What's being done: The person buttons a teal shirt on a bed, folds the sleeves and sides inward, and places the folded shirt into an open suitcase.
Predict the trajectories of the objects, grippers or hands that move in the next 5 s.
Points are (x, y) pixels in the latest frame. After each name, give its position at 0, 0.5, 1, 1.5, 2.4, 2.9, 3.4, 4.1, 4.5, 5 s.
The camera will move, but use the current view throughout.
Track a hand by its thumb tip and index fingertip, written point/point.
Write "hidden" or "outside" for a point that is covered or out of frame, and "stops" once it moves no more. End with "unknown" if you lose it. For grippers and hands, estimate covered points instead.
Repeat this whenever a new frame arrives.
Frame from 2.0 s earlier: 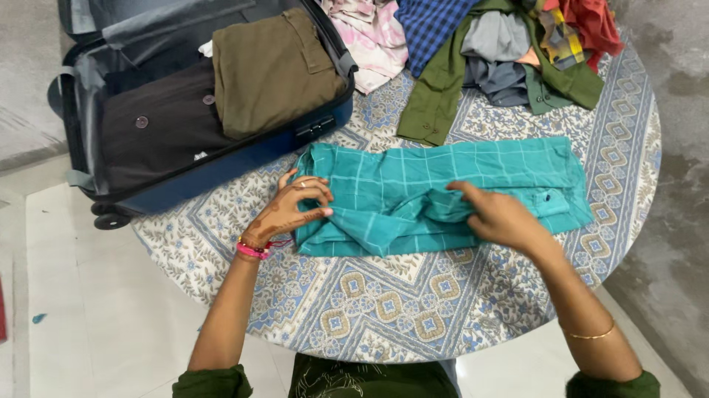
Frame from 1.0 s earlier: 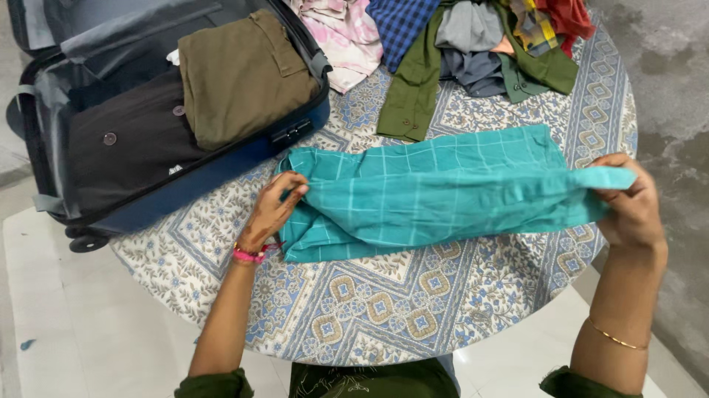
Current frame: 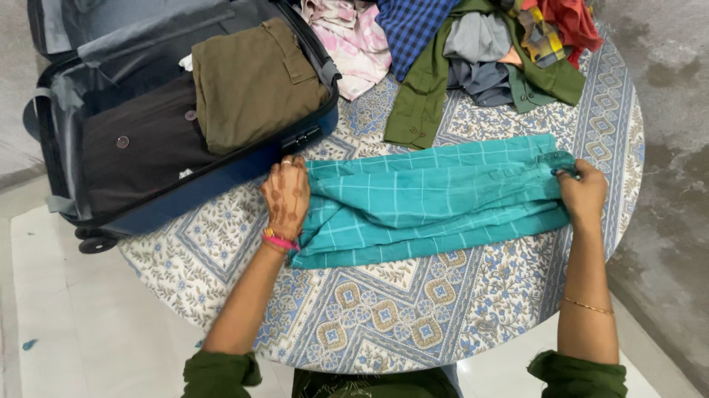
teal checked shirt: (430, 203) (432, 201) (430, 204) (428, 204) (410, 201) (396, 204) stops
left hand: (308, 166)/(301, 163) (331, 168)/(324, 166) (335, 157)/(330, 153) (334, 165)/(326, 163) (410, 248)/(419, 203) (527, 165)/(519, 152) (535, 157)/(532, 149) (537, 158)/(534, 157) (538, 163)/(535, 156) (540, 163)/(541, 156)
right hand: (561, 173)/(565, 168) (443, 228)/(434, 216) (400, 240)/(408, 227) (386, 230)/(397, 231) (547, 177)/(551, 165) (536, 174)/(538, 167) (548, 161)/(549, 158) (551, 158)/(556, 161) (544, 164)/(560, 152) (542, 167)/(548, 163)

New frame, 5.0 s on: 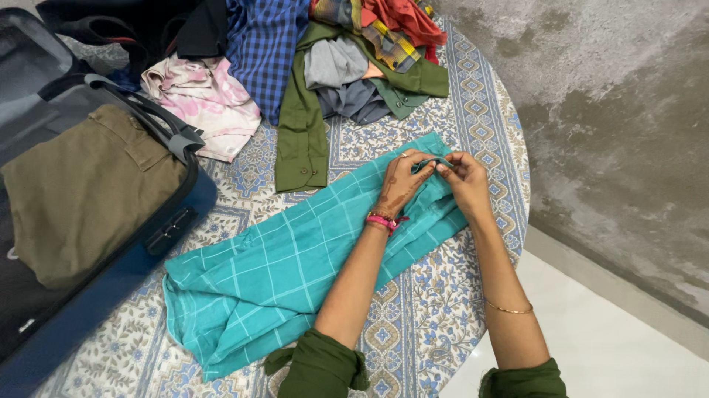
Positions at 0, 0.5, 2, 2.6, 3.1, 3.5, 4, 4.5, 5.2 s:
left hand: (434, 166)/(433, 158) (436, 171)/(432, 164) (434, 169)/(430, 165) (435, 173)/(433, 158) (436, 168)/(437, 154) (435, 165)/(436, 152) (437, 168)/(438, 154) (432, 166)/(436, 155) (430, 187)/(432, 173)
right hand: (439, 167)/(443, 161) (442, 168)/(446, 164) (437, 171)/(439, 168) (440, 168)/(447, 161) (446, 168)/(444, 161) (459, 170)/(455, 161) (447, 170)/(450, 164) (460, 160)/(454, 167) (461, 166)/(464, 161)

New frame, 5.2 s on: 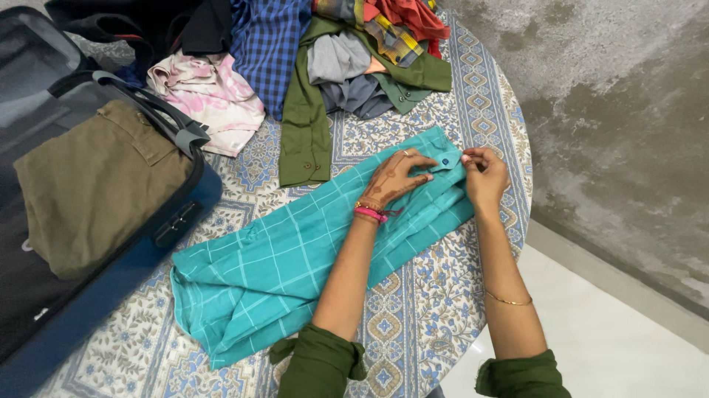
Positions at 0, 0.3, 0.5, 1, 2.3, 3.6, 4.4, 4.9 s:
teal checked shirt: (321, 248) (323, 243) (322, 245) (328, 236) (328, 230) (299, 264) (290, 259) (309, 248)
left hand: (432, 179)/(434, 165) (432, 185)/(437, 166) (434, 189)/(432, 160) (389, 216)/(374, 175) (309, 222)/(301, 191) (263, 226)/(312, 199) (304, 230)/(311, 225) (350, 200)/(359, 193)
right hand: (463, 158)/(466, 153) (466, 156)/(469, 150) (452, 161)/(452, 156) (433, 166)/(431, 146) (442, 160)/(474, 157) (311, 230)/(311, 214) (334, 230)/(325, 208) (370, 189)/(360, 171)

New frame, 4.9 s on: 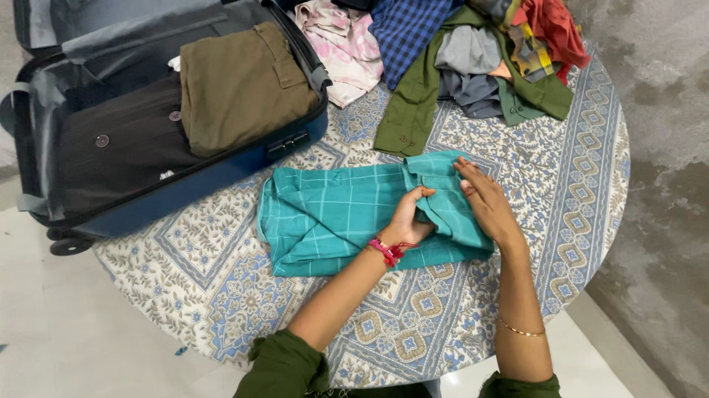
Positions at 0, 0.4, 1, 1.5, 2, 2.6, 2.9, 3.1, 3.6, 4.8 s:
teal checked shirt: (377, 217) (372, 218) (377, 218) (326, 231) (312, 225) (310, 231) (315, 230) (317, 229) (347, 200) (364, 257)
left hand: (429, 189)/(438, 187) (418, 196)/(400, 173) (438, 215)/(418, 183) (280, 184)/(315, 181) (266, 209)/(260, 190) (307, 228)/(293, 194) (310, 225)/(292, 193) (312, 225)/(294, 194) (299, 228)/(281, 185) (305, 225)/(305, 221)
right hand: (460, 183)/(455, 164) (429, 210)/(436, 174) (462, 205)/(469, 195) (349, 208)/(362, 174) (266, 246)/(269, 221) (302, 244)/(297, 202) (341, 207)/(354, 176) (345, 210)/(357, 198) (368, 202)/(367, 158) (403, 217)/(408, 211)

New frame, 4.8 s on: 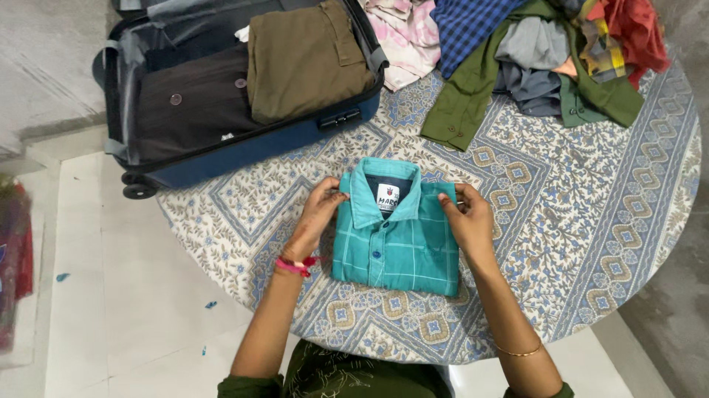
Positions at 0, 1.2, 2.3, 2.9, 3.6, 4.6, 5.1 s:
left hand: (344, 195)/(344, 191) (360, 193)/(346, 175) (347, 225)/(346, 217) (347, 229)/(336, 201) (346, 253)/(324, 203) (446, 182)/(424, 181) (429, 171)/(423, 164)
right hand: (441, 197)/(445, 192) (417, 214)/(408, 194) (380, 217)/(396, 210) (386, 213)/(401, 205) (428, 236)/(435, 225) (450, 195)/(461, 197) (448, 183)/(443, 185)

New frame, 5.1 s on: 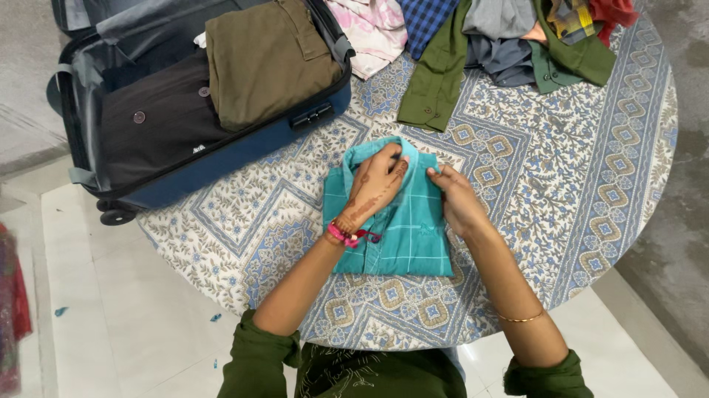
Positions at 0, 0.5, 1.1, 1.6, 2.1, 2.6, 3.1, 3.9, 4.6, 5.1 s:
left hand: (407, 160)/(400, 153) (405, 164)/(405, 153) (407, 174)/(407, 157) (404, 172)/(406, 158) (344, 188)/(344, 179) (352, 202)/(349, 187) (332, 179)/(323, 173) (327, 175)/(324, 165) (373, 207)/(358, 175) (360, 205)/(329, 180)
right hand: (428, 169)/(424, 172) (428, 184)/(439, 162) (408, 244)/(434, 206) (380, 245)/(410, 200) (403, 228)/(413, 210) (401, 223)/(395, 212) (395, 196)/(414, 161) (387, 205)/(410, 166) (379, 213)/(401, 171) (422, 208)/(449, 174)

